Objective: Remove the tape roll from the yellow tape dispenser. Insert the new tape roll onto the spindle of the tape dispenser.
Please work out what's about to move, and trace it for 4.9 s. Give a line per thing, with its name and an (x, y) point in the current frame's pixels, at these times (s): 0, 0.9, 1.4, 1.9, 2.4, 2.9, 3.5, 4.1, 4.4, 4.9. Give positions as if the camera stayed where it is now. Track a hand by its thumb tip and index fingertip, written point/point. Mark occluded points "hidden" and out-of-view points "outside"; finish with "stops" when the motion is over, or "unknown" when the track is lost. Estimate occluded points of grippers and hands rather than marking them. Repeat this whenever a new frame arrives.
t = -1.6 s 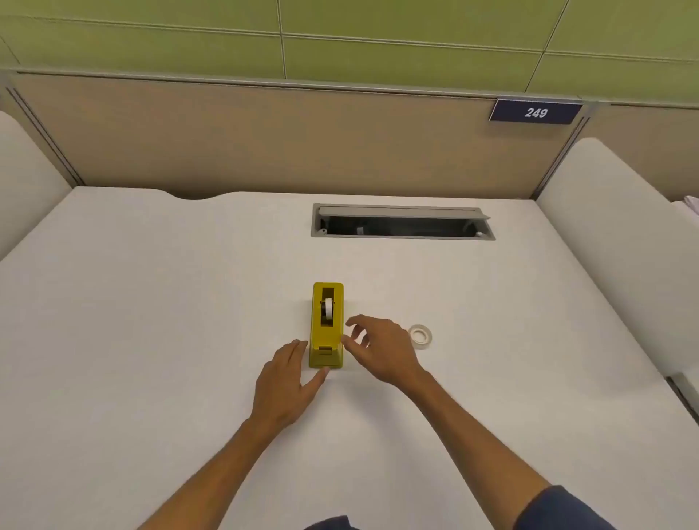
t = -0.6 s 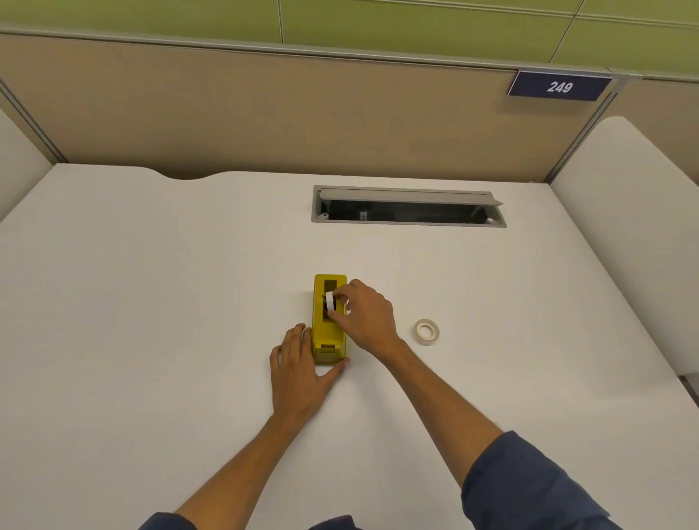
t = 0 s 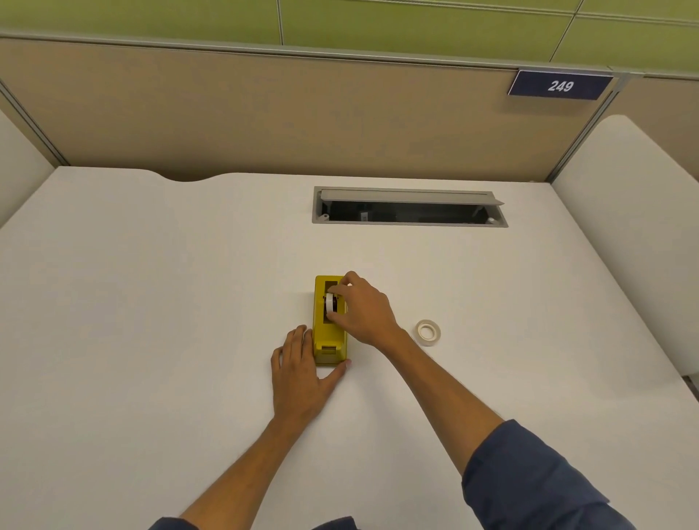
white tape roll core: (330, 304) (328, 298) (331, 294) (340, 315) (348, 329) (362, 333) (392, 334) stops
black spindle: (327, 304) (331, 298) (329, 294) (334, 315) (341, 327) (344, 332) (330, 322) (332, 328) (337, 334) (337, 333)
left hand: (347, 360)/(309, 331) (347, 359)/(310, 331) (345, 361)/(309, 332) (311, 345)/(308, 316) (334, 335)/(335, 310) (336, 338)/(338, 316) (321, 330)/(324, 306) (326, 335)/(327, 312) (331, 341)/(333, 317) (331, 340)/(333, 316)
right hand: (326, 312)/(330, 288) (332, 300)/(332, 294) (329, 301)/(330, 281) (335, 327)/(338, 298) (342, 340)/(342, 310) (358, 342)/(364, 314) (381, 338)/(389, 309) (374, 333)/(382, 304) (388, 323)/(393, 308) (426, 343)/(422, 318)

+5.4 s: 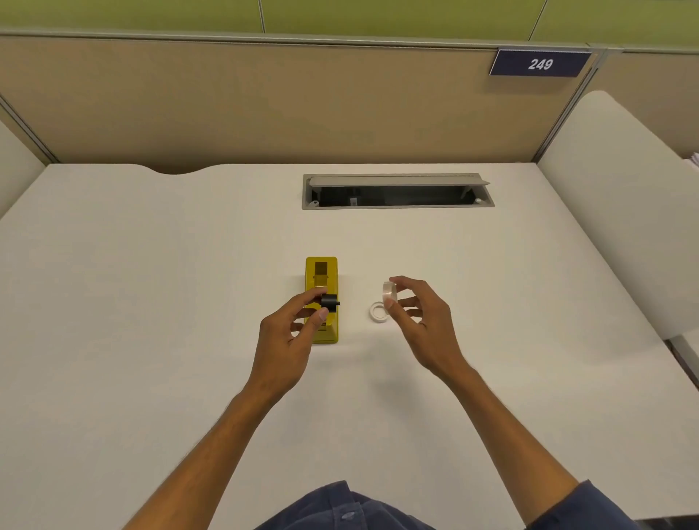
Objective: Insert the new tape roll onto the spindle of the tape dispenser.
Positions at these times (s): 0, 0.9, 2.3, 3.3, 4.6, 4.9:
black spindle: (329, 302) (338, 304) (336, 304) (327, 282) hidden hidden
clear tape roll: (390, 294) (349, 306) (344, 304) (332, 280) (320, 268) (322, 270)
left hand: (322, 308)/(324, 285) (335, 315)/(336, 288) (350, 324)/(341, 275) (322, 311)/(305, 278) (294, 345)/(279, 316) (294, 345)/(279, 316)
right hand: (389, 299)/(390, 281) (346, 314)/(349, 286) (331, 302)/(345, 305) (327, 276)/(335, 288) (313, 271)/(328, 283) (315, 274)/(330, 286)

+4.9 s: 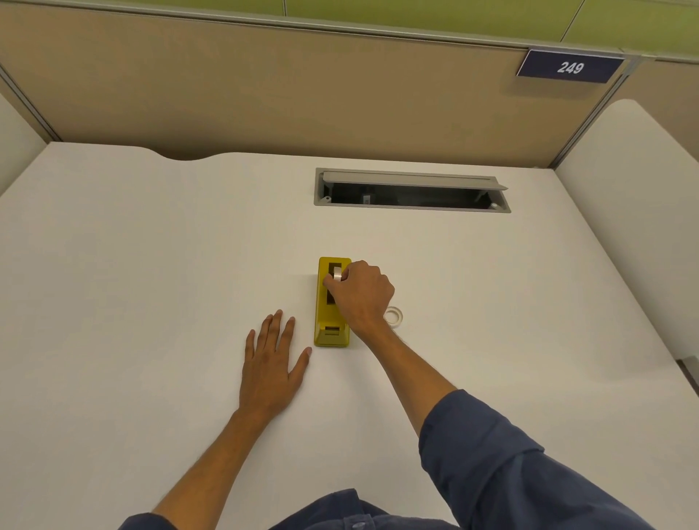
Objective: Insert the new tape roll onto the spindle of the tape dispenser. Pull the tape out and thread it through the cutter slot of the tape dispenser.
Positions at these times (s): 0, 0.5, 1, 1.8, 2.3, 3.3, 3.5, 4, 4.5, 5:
clear tape roll: (337, 273) (336, 278) (334, 279) (335, 286) stops
left hand: (306, 349)/(289, 316) (305, 348)/(289, 317) (306, 348)/(290, 317) (306, 349)/(290, 317) (306, 348)/(290, 317) (335, 287)/(332, 264) (336, 286)/(332, 263) (339, 289)/(332, 262) (339, 294)/(334, 266) (335, 290)/(335, 271)
right hand: (329, 277)/(344, 289) (324, 279)/(342, 265) (330, 291)/(336, 270) (329, 300)/(333, 272) (333, 288)/(334, 279) (341, 277)/(334, 273) (339, 286)/(335, 274) (336, 290)/(336, 272) (332, 283)/(337, 277) (331, 283)/(339, 278)

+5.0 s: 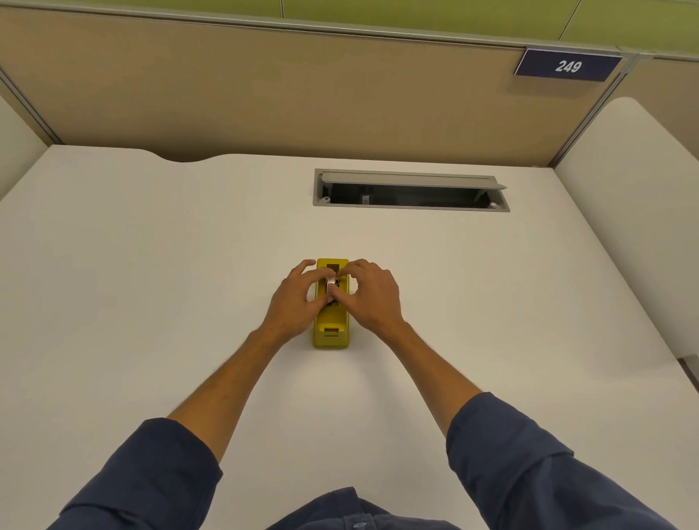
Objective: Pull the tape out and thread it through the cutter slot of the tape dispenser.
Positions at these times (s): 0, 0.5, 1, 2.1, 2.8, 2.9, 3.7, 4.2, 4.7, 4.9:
right hand: (330, 282)/(337, 277) (331, 281)/(334, 276) (334, 278)/(334, 276) (330, 288)/(330, 275) (330, 286)/(329, 277) (331, 282)/(330, 275) (333, 273)/(334, 272) (333, 274)/(332, 275) (333, 291)/(333, 288) (334, 295)/(335, 292)

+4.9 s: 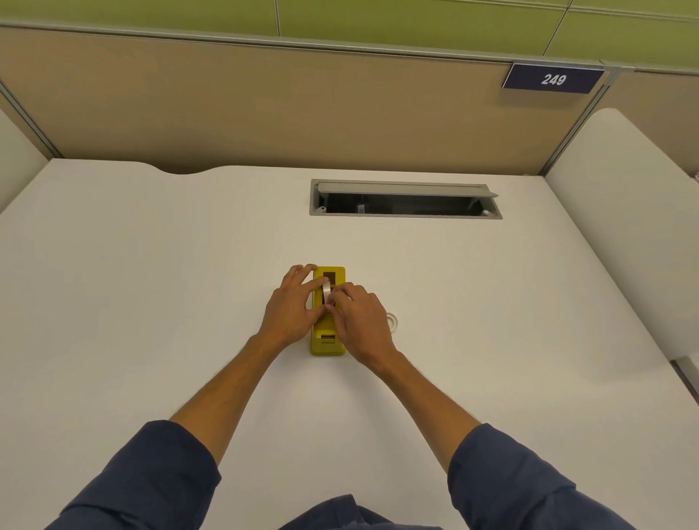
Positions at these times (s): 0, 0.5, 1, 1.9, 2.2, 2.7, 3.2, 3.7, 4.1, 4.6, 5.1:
left hand: (329, 301)/(323, 275) (330, 301)/(323, 274) (332, 301)/(323, 273) (323, 308)/(319, 273) (319, 311)/(322, 274) (321, 312)/(319, 276) (323, 312)/(314, 285) (327, 307)/(324, 314) (329, 308)/(325, 312) (324, 306)/(323, 306) (320, 320)/(327, 324)
right hand: (330, 302)/(331, 300) (330, 308)/(330, 307) (330, 313)/(329, 309) (334, 317)/(333, 312) (332, 317)/(332, 314) (333, 329)/(332, 321) (330, 340)/(331, 333) (334, 339)/(334, 329) (332, 341)/(333, 329) (333, 342)/(332, 330) (332, 344)/(330, 336)

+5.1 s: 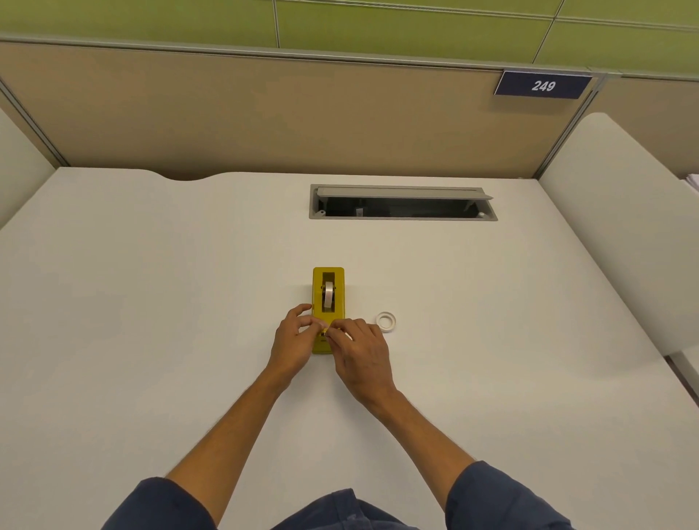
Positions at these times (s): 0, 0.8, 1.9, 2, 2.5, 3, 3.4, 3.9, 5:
left hand: (320, 318)/(327, 322) (330, 298)/(328, 272) (333, 296)/(333, 282) (334, 296)/(333, 280) (332, 300)/(332, 280) (331, 291)/(332, 280) (334, 297)/(330, 273) (337, 298)/(330, 269) (334, 296)/(329, 262)
right hand: (331, 341)/(330, 333) (336, 306)/(334, 304) (335, 268)/(333, 269) (335, 268)/(334, 269) (337, 270)/(335, 270) (336, 271)/(334, 272) (336, 273)/(335, 275) (335, 275)/(335, 278) (334, 284)/(333, 285)

